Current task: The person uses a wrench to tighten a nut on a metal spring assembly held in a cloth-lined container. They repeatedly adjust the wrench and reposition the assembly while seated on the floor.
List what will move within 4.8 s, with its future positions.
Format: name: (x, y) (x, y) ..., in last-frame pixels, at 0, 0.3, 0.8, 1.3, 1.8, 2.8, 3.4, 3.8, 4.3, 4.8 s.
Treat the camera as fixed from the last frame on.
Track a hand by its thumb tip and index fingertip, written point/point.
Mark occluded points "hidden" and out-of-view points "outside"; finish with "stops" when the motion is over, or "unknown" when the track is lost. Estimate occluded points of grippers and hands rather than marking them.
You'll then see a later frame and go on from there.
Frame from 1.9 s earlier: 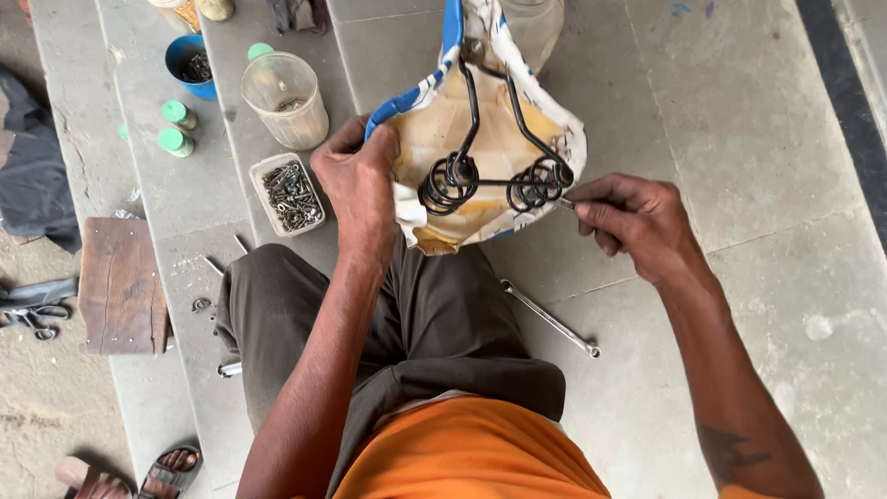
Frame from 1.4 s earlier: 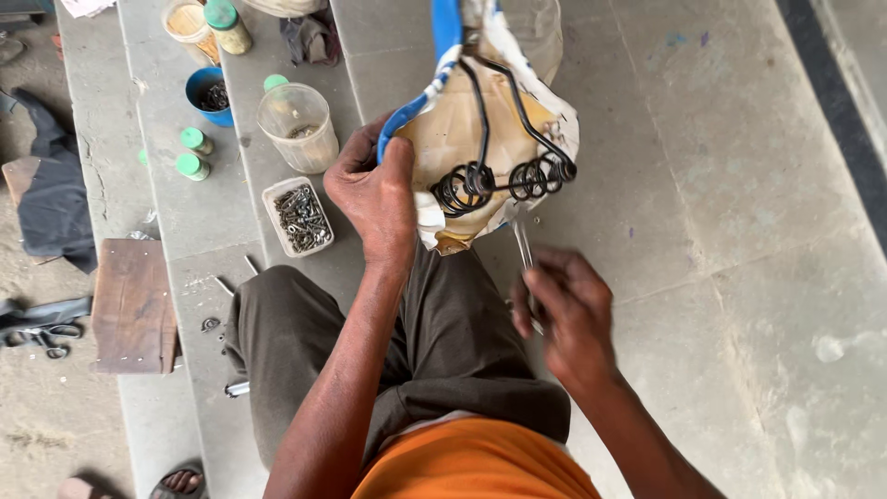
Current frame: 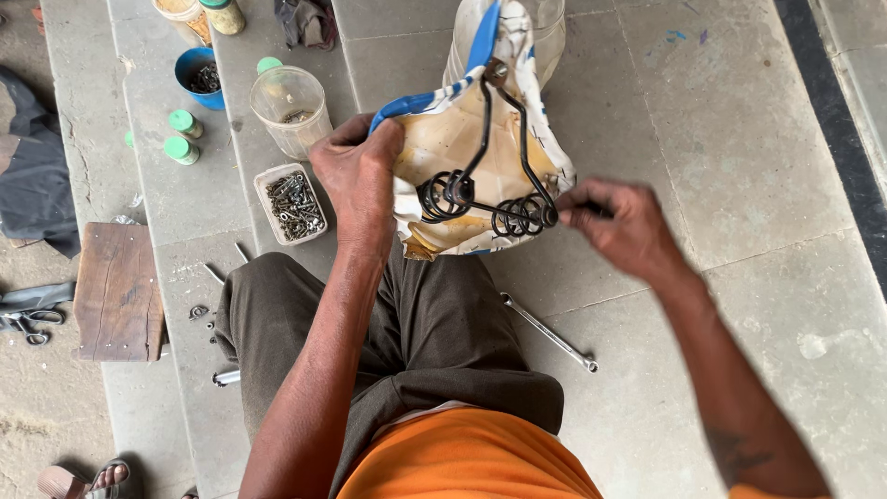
blue and white bicycle saddle with springs: (478, 152) (471, 154) (451, 123) (471, 149) (471, 177) (422, 179) (430, 182) (430, 180) (431, 161) (445, 89)
silver open-ended wrench: (582, 209) (507, 254) (593, 202) (588, 186) (569, 211) (544, 246) (522, 214) (513, 216) (524, 201) (506, 198)
left hand: (388, 135)/(399, 134) (390, 143)/(399, 142) (347, 127)/(351, 145) (372, 135)/(383, 124) (392, 147)/(403, 151) (340, 193)/(350, 190) (352, 190)/(360, 172) (355, 195)/(364, 178) (355, 169)/(368, 168) (360, 80)/(360, 53)
right hand: (566, 218)/(560, 211) (509, 259)/(511, 246) (603, 211)/(598, 196) (577, 195)/(567, 187) (558, 216)/(545, 208) (546, 263)/(542, 249) (523, 224)/(510, 213) (522, 229)/(503, 220) (526, 210)/(514, 202) (501, 209)/(502, 194)

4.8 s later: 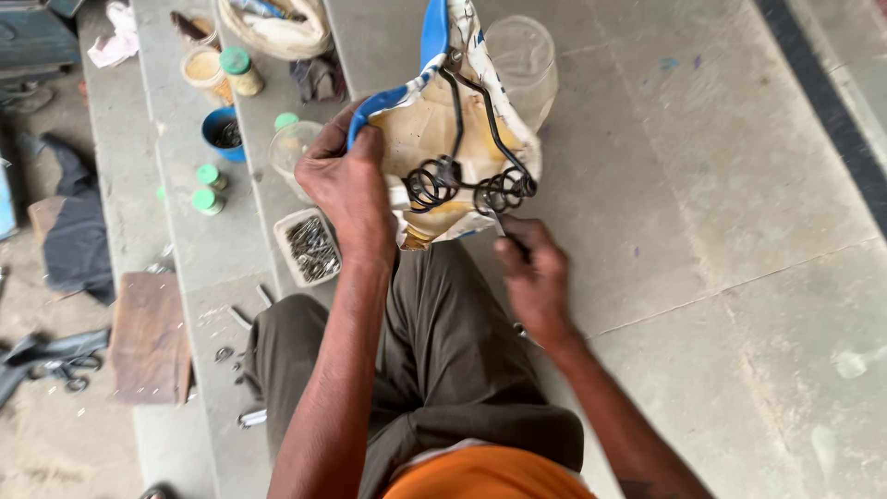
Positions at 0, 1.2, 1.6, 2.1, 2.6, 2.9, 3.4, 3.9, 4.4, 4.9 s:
blue and white bicycle saddle with springs: (446, 139) (451, 172) (461, 178) (470, 178) (452, 146) (435, 134) (456, 146) (486, 154) (486, 127) (513, 168)
silver open-ended wrench: (504, 236) (559, 221) (561, 227) (565, 248) (523, 241) (545, 263) (595, 217) (587, 224) (570, 211) (630, 193)
left hand: (370, 133)/(370, 110) (360, 182)/(365, 172) (370, 182)/(373, 175) (378, 180)/(388, 162) (360, 155)/(353, 115) (347, 146)/(347, 111) (353, 163)/(356, 160) (390, 154)/(399, 131) (394, 132)/(394, 107) (447, 191)/(448, 178)
right hand: (500, 245)/(501, 231) (561, 233)/(558, 218) (564, 242)/(552, 224) (567, 249)/(560, 238) (524, 248)/(523, 236) (545, 270)/(545, 251) (589, 223)/(585, 208) (564, 224)/(567, 220) (565, 203)/(580, 194) (625, 203)/(640, 178)

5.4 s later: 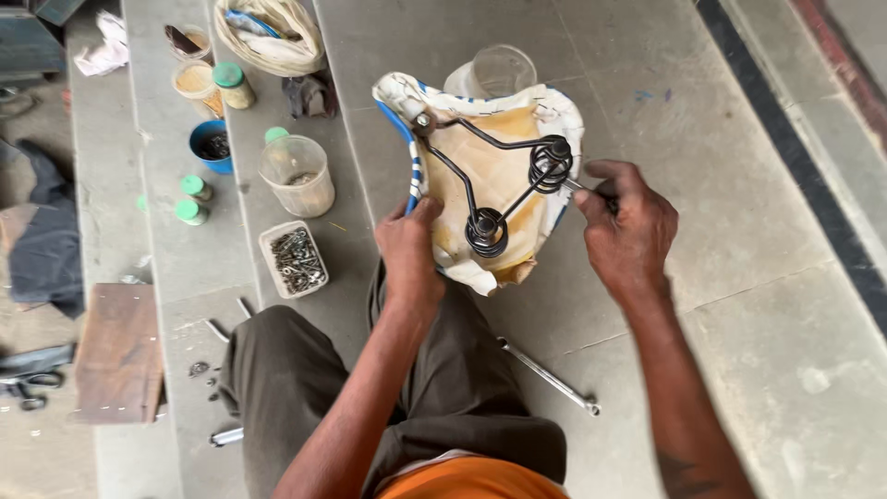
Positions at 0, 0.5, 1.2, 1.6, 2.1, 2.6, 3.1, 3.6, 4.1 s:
blue and white bicycle saddle with springs: (488, 177) (451, 126) (465, 113) (464, 119) (475, 118) (482, 126) (487, 125) (503, 132) (521, 120)
silver open-ended wrench: (583, 190) (584, 228) (543, 191) (537, 205) (532, 179) (546, 198) (542, 193) (572, 207) (562, 255)
left hand: (434, 194)/(436, 184) (410, 202)/(404, 196) (414, 167)/(422, 164) (408, 166)/(417, 163) (419, 170)/(426, 169) (423, 172)/(430, 170) (433, 173)/(437, 170) (449, 169)/(454, 169) (464, 169)/(467, 168)
right hand: (578, 182)/(594, 153) (588, 241)/(588, 226) (582, 191)/(561, 178) (551, 212)/(541, 197) (542, 165)/(545, 157) (564, 174)/(567, 179) (540, 146)/(550, 135) (588, 199)/(587, 195) (568, 275)/(568, 261)

